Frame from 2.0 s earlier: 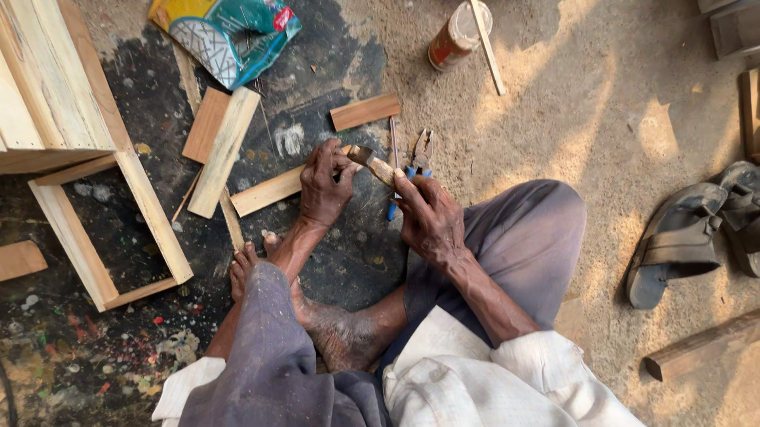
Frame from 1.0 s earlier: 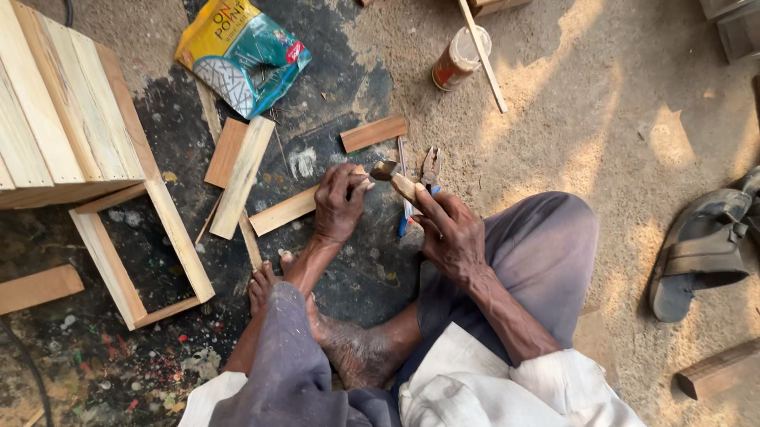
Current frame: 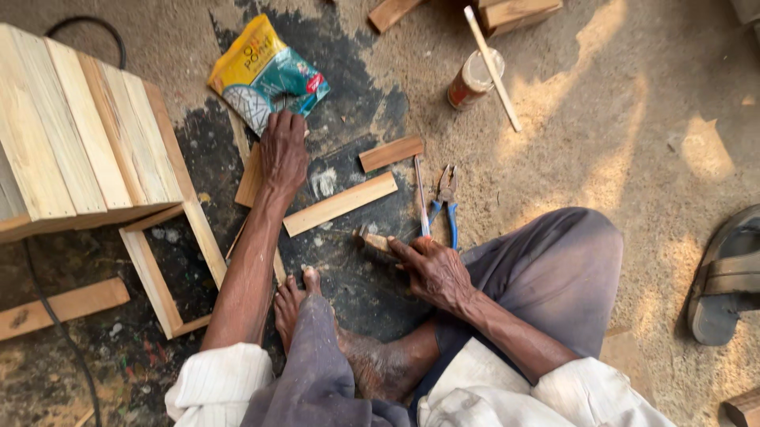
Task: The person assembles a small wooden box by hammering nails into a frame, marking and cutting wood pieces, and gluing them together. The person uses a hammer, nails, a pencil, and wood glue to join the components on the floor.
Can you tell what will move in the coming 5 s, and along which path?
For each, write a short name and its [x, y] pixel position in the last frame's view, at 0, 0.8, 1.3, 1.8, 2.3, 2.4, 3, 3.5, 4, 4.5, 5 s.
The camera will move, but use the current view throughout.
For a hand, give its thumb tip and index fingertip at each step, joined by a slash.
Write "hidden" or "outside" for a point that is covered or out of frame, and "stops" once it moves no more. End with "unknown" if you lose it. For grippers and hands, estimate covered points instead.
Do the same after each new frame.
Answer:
left hand: [297, 131]/[304, 122] [302, 221]/[298, 207] [306, 238]/[308, 229] [233, 280]/[229, 272] [235, 282]/[231, 267] [234, 278]/[230, 263] [252, 264]/[253, 247] [286, 213]/[285, 212] [293, 213]/[292, 212] stops
right hand: [407, 267]/[391, 237] [408, 255]/[393, 225] [397, 247]/[387, 214] [399, 251]/[393, 221] [404, 252]/[397, 223] stops

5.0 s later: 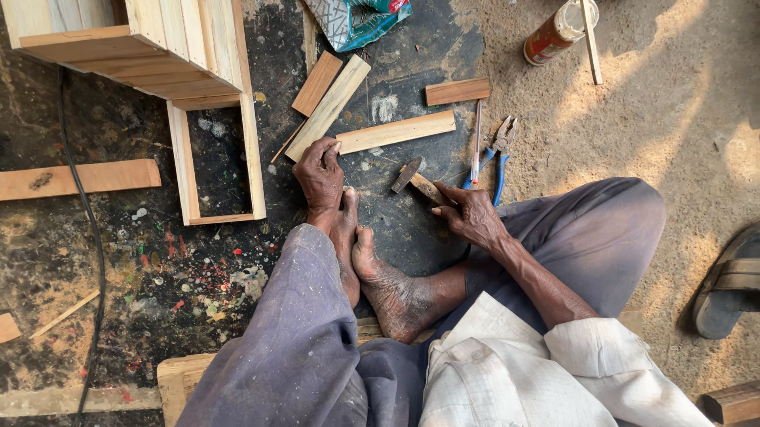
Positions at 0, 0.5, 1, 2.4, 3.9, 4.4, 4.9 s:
wooden-handled hammer: [429, 189] [430, 189] [392, 153] [384, 146] [361, 154] [424, 196] [437, 202]
left hand: [336, 138]/[336, 137] [338, 137]/[337, 137] [340, 145]/[327, 127] [331, 149]/[319, 122] [337, 148]/[325, 130] [334, 150]/[324, 134] [377, 158]/[380, 134]
right hand: [434, 208]/[434, 177] [435, 209]/[435, 178] [408, 182]/[406, 147] [402, 171]/[391, 143] [394, 174]/[368, 150] [428, 213]/[424, 184] [462, 110]/[449, 81]

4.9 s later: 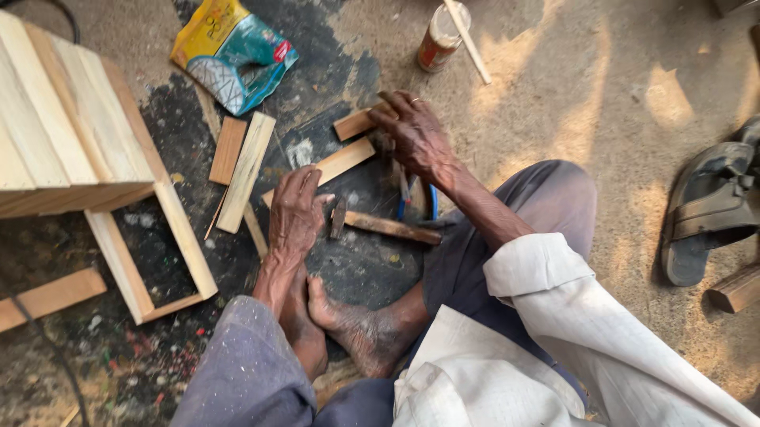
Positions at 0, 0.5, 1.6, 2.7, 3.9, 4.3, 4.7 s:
long pale wooden slat: [325, 168] [320, 171] [305, 176] [282, 191] stops
short reddish-brown wooden slat: [360, 121] [370, 95] [355, 157] [342, 177] stops
thin wooden glue stick: [465, 38] [465, 38] [465, 38] [465, 38] [478, 31] [487, 25] [533, 14]
left hand: [320, 194]/[314, 172] [314, 180]/[315, 154] [291, 199]/[292, 175] [340, 190]/[336, 164] stops
right hand: [382, 131]/[360, 108] [376, 126]/[370, 94] [366, 167]/[348, 148] [489, 66]/[482, 22] [458, 36]/[459, 34] [468, 28]/[469, 30] [557, 13]/[548, 18]

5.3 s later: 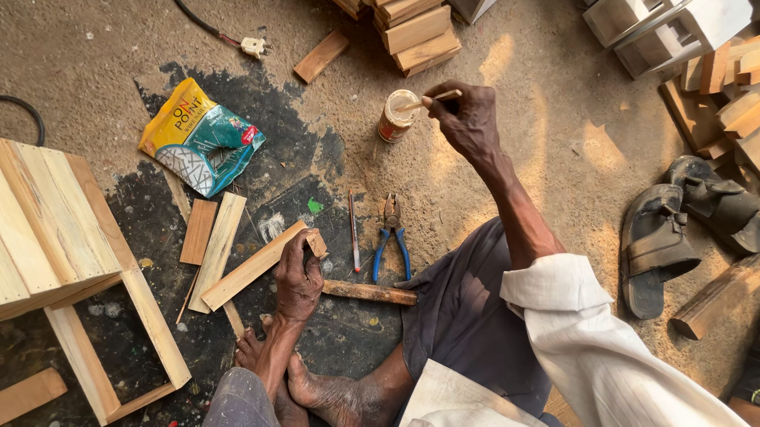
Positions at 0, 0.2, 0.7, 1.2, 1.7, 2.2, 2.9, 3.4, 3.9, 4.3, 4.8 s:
thin wooden glue stick: [430, 100] [425, 101] [470, 96] [401, 197] [371, 217] [370, 216] [370, 213] [369, 209] [373, 210] [377, 205] [370, 202]
right hand: [423, 90]/[424, 91] [405, 98]/[407, 97] [493, 86]/[486, 92] [439, 178]/[429, 182] [404, 198]/[395, 201] [400, 198]/[391, 202] [401, 193]/[392, 199] [397, 191]/[390, 196] [402, 192]/[398, 198] [404, 185]/[399, 192] [401, 183]/[395, 191]

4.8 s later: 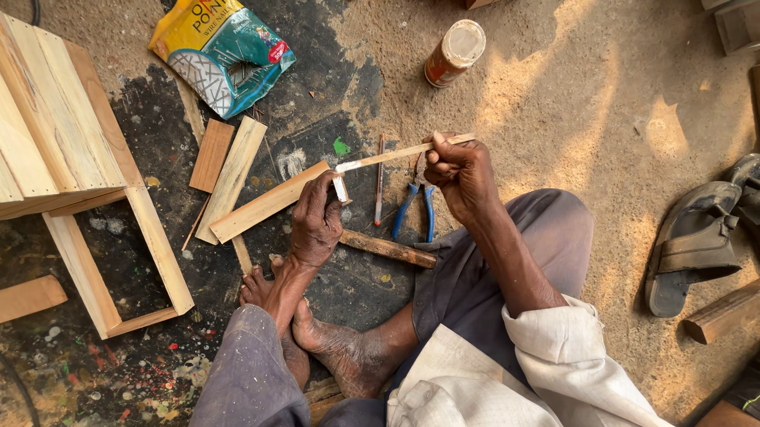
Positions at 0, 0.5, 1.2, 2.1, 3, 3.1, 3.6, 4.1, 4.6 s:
long pale wooden slat: [270, 203] [270, 203] [270, 203] [270, 203] [271, 228] stops
thin wooden glue stick: [405, 152] [441, 108] [470, 38] [500, 50] stops
left hand: [340, 195]/[335, 173] [335, 196]/[333, 174] [330, 199]/[329, 176] [345, 207]/[335, 178] [334, 220]/[322, 185] [337, 218]/[323, 184] [331, 215]/[321, 185] stops
right hand: [438, 137]/[430, 144] [498, 113]/[485, 111] [519, 57]/[495, 56] [366, 204]/[344, 180] [356, 199]/[336, 178] [354, 201]/[335, 179] [345, 204]/[329, 180] stops

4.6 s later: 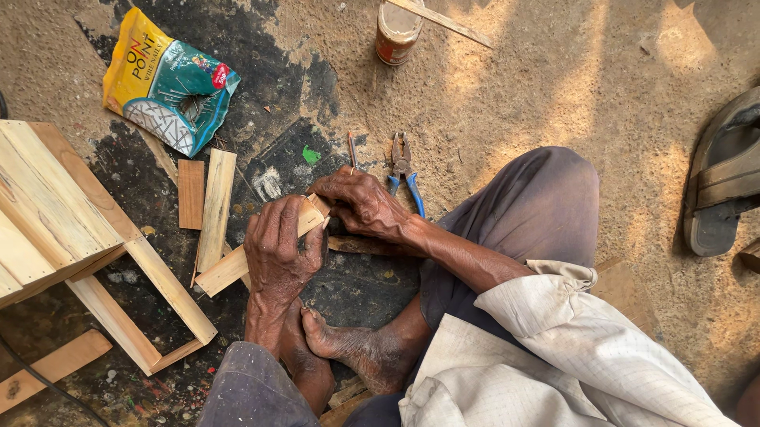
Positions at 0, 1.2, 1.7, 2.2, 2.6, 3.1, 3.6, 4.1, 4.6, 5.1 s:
right hand: [333, 208]/[310, 188] [341, 212]/[311, 181] [348, 216]/[323, 183] [333, 212]/[309, 189] [349, 226]/[317, 198] [343, 228]/[317, 208] [322, 222]/[305, 199] [326, 219]/[309, 196] [332, 214]/[314, 196] [336, 215]/[313, 195]

